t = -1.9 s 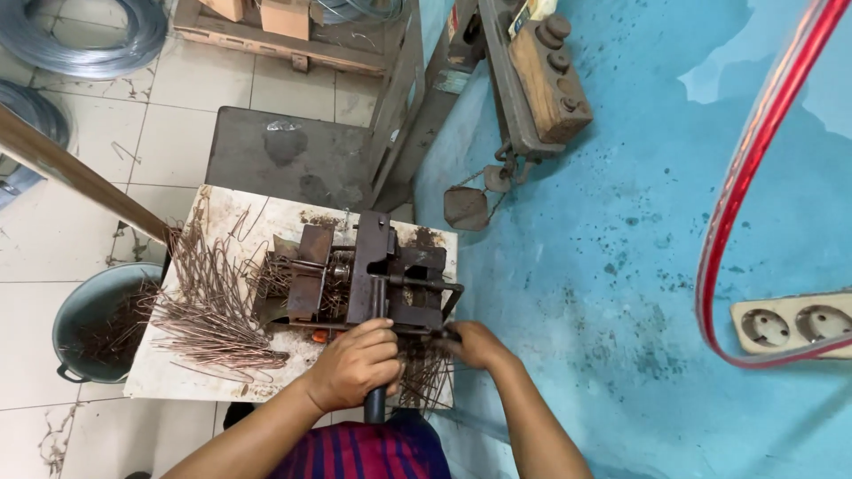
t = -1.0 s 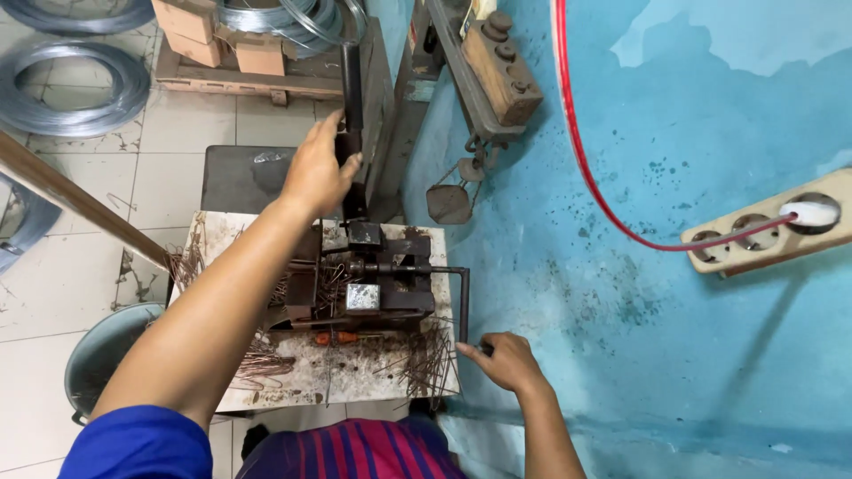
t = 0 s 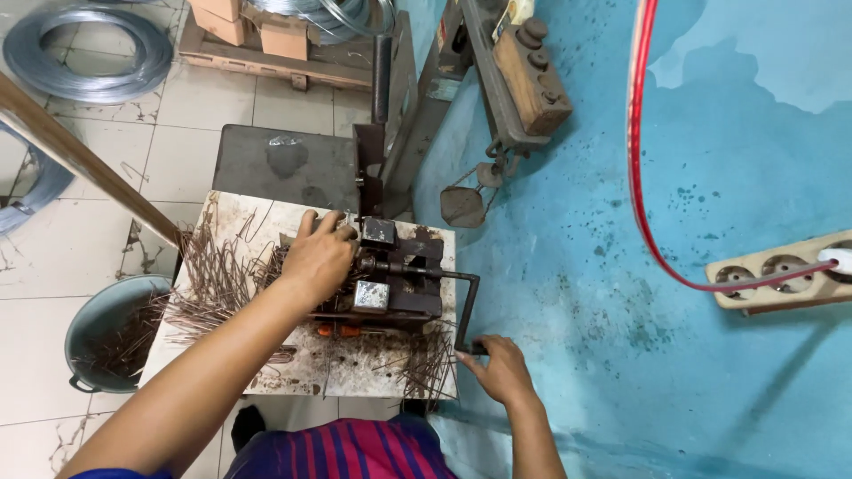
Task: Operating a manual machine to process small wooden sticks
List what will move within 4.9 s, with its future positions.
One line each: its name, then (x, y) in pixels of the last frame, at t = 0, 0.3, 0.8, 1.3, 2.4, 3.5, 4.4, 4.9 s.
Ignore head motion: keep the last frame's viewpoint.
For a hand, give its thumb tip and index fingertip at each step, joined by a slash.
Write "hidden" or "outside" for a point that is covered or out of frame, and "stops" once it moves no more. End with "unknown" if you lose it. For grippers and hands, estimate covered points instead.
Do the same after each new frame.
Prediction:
metal crank handle: (467, 314) (436, 300) (436, 300) (436, 300) (436, 300) (436, 300) (436, 300) (463, 271)
looped copper wire piece: hidden hidden (276, 355) (295, 350) (355, 316) (339, 260) (338, 247) (341, 249)
left hand: (341, 267)/(337, 282) (300, 269)/(292, 255) (260, 371)/(252, 356) (265, 361)/(256, 347) (350, 289)/(361, 294) (336, 299)/(334, 264) (325, 279)/(336, 264) (325, 283)/(336, 264)
right hand: (457, 353)/(472, 343) (352, 375)/(359, 357) (288, 358)/(287, 351) (321, 352)/(320, 341) (377, 342)/(372, 342) (372, 264)/(369, 262) (405, 301)/(407, 294) (453, 300)/(474, 277)

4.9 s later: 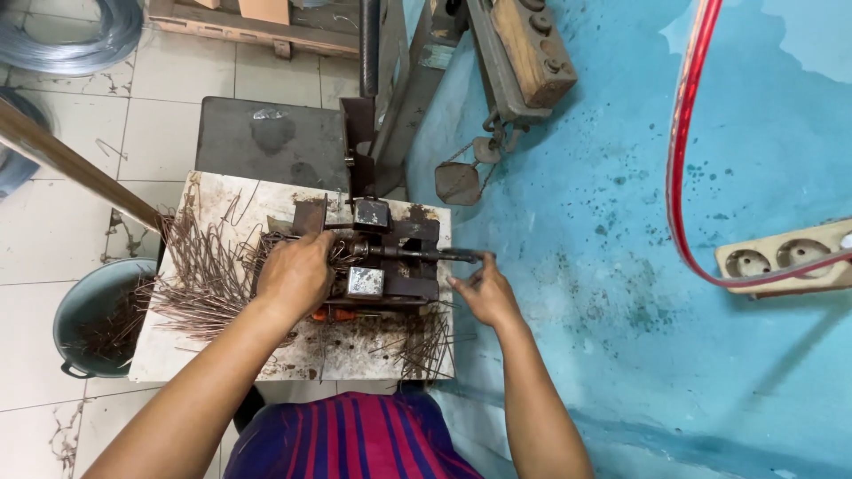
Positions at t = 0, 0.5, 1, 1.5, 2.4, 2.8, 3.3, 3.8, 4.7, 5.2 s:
black clamp lever: (369, 77) (369, 77) (369, 77) (369, 77) (367, 82) (381, 221) (376, 298) stops
metal crank handle: (462, 255) (459, 292) (454, 256) (444, 262) (458, 306) (494, 233) (441, 253) (464, 258) (463, 207) (446, 279)
looped copper wire piece: (333, 233) (335, 231) (333, 228) (335, 227) hidden hidden (309, 235) stops
left hand: (317, 269)/(328, 248) (316, 270)/(328, 247) (314, 267)/(327, 243) (318, 272)/(340, 223) (391, 58)/(352, 21) (427, 212)/(403, 220) (406, 325)/(387, 332) (409, 327)/(384, 337) (406, 323)/(382, 334) (404, 319)/(380, 332)
right hand: (451, 283)/(472, 258) (456, 266)/(463, 286) (450, 265)/(445, 249) (444, 274)/(439, 254) (448, 357)/(447, 335) (514, 243)/(519, 229) (442, 269)/(438, 268) (500, 327)/(497, 314) (509, 211)/(521, 197) (479, 366)/(474, 348)

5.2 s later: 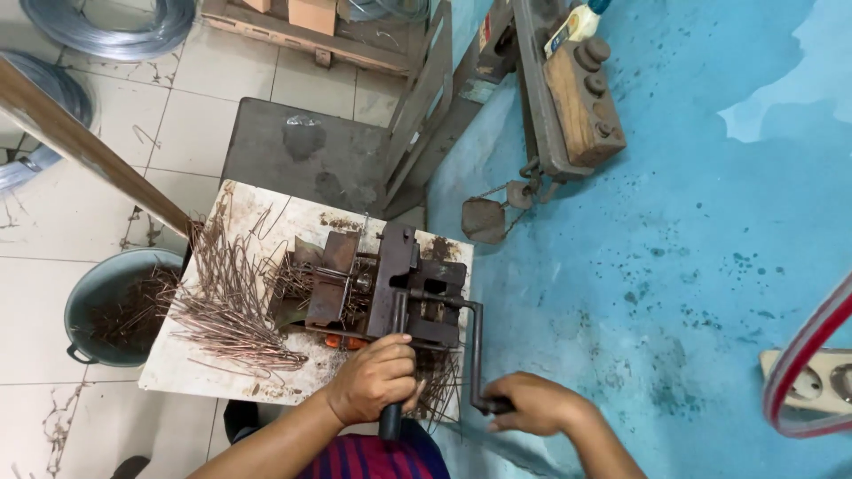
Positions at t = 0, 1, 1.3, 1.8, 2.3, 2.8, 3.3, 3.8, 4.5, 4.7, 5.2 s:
black clamp lever: (397, 343) (400, 347) (424, 308) (418, 128) stops
metal crank handle: (477, 354) (503, 360) (513, 375) (510, 369) (464, 323) stops
looped copper wire piece: (333, 274) (333, 274) (333, 274) (292, 261) (251, 249) hidden hidden hidden hidden hidden hidden
left hand: (425, 381)/(398, 391) (430, 389)/(414, 388) (467, 290)/(427, 302) (410, 188)/(399, 145) (268, 256)/(263, 241) (345, 306)/(321, 295) (325, 314)/(319, 302) (309, 305)/(298, 305) (301, 279)/(295, 257) (279, 279)/(281, 259) (304, 294)/(310, 260)
right hand: (490, 430)/(486, 407) (477, 396)/(513, 411) (495, 384)/(498, 412) (471, 386)/(482, 386) (392, 407)/(394, 377) (315, 374)/(365, 317) (313, 361)/(349, 313) (326, 361)/(357, 310) (329, 368)/(359, 317) (319, 361)/(359, 311) (318, 361)/(356, 311)

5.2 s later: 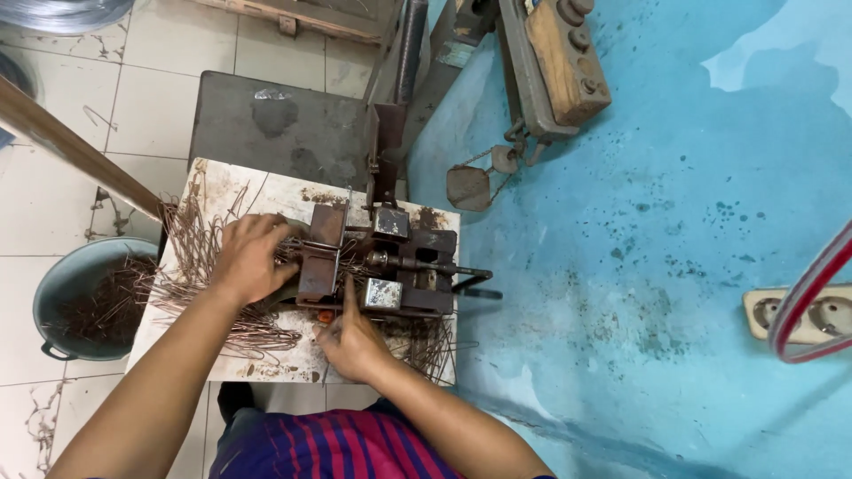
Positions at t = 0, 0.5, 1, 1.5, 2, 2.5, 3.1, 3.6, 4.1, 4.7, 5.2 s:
bunch of twisted copper wires: (286, 249) (279, 245) (278, 244) (281, 254) (269, 259) (256, 245) (250, 252) (244, 251) (244, 241) (247, 251) (248, 253)
bunch of long copper wires: (256, 333) (256, 333) (256, 333) (256, 333) (256, 333) (256, 333) (256, 333) (256, 333) (256, 333) (256, 333) (227, 331)
left hand: (293, 268)/(295, 233) (316, 296)/(313, 268) (337, 263)/(322, 257) (297, 259)/(299, 243) (273, 232)/(268, 228) (283, 296)/(279, 278) (278, 262)/(284, 258) (280, 288)/(281, 289) (279, 260)/(285, 254) (232, 274)/(228, 244) (226, 319)/(206, 302)
right hand: (314, 334)/(349, 282) (315, 333)/(347, 286) (317, 331)/(347, 282) (313, 323)/(342, 278) (323, 330)/(344, 286) (320, 333)/(342, 287) (312, 333)/(328, 299) (307, 342)/(324, 305) (312, 340)/(325, 301) (275, 365)/(276, 328) (262, 353)/(259, 330)

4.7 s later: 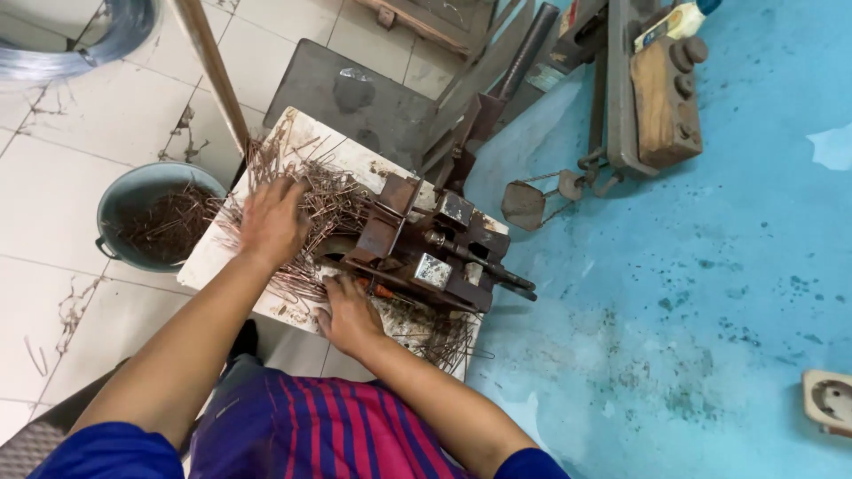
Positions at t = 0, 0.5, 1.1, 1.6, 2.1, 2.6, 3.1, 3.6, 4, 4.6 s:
looped copper wire piece: hidden hidden hidden hidden hidden (345, 315) (376, 327) (422, 322) (429, 274) (433, 231)
bunch of long copper wires: (296, 277) (282, 268) (294, 281) (296, 293) (298, 295) (310, 304) (307, 295) (277, 264) stops
left hand: (306, 217)/(310, 189) (284, 257)/(271, 237) (312, 304)/(293, 254) (281, 322)/(306, 272) (288, 309)/(304, 279) (304, 320)/(321, 288) (305, 308)/(318, 283) (373, 314)/(384, 281) (423, 263)/(419, 260) (408, 237)/(401, 235)
right hand: (318, 311)/(326, 278) (303, 300)/(306, 278) (329, 313)/(332, 296) (311, 324)/(319, 276) (321, 321)/(323, 286) (347, 325)/(353, 320) (375, 336)/(382, 333) (457, 322)/(456, 316) (433, 309)/(435, 297) (483, 265)/(480, 264)

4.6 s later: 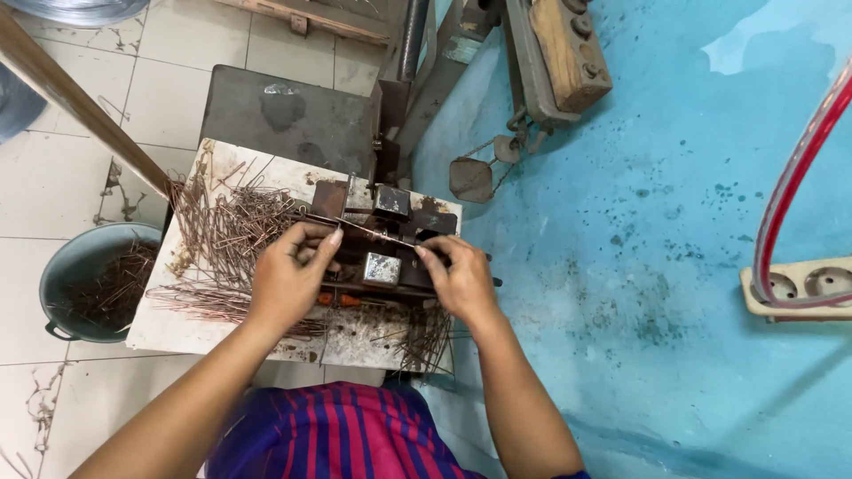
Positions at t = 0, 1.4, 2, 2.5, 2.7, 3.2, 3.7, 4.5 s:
black clamp lever: (409, 64) (409, 64) (409, 64) (409, 64) (409, 64) (411, 68) (394, 282) (396, 289)
metal crank handle: (487, 266) (470, 265) (463, 254) (456, 270) (454, 272) (475, 298) (475, 211) (496, 215)
looped copper wire piece: (359, 229) (345, 220) (339, 219) stops
left hand: (338, 241)/(333, 240) (331, 249)/(345, 233) (330, 256)/(350, 215) (341, 253)/(357, 206) (379, 186)/(363, 153) (462, 32)/(440, 25) (433, 321)/(412, 322) (434, 320)/(408, 327)
right hand: (423, 249)/(422, 249) (487, 278)/(505, 257) (453, 262)/(455, 240) (445, 304)/(455, 283) (438, 320)/(452, 285) (491, 356)/(485, 337) (493, 178)/(497, 164) (529, 187)/(542, 172)

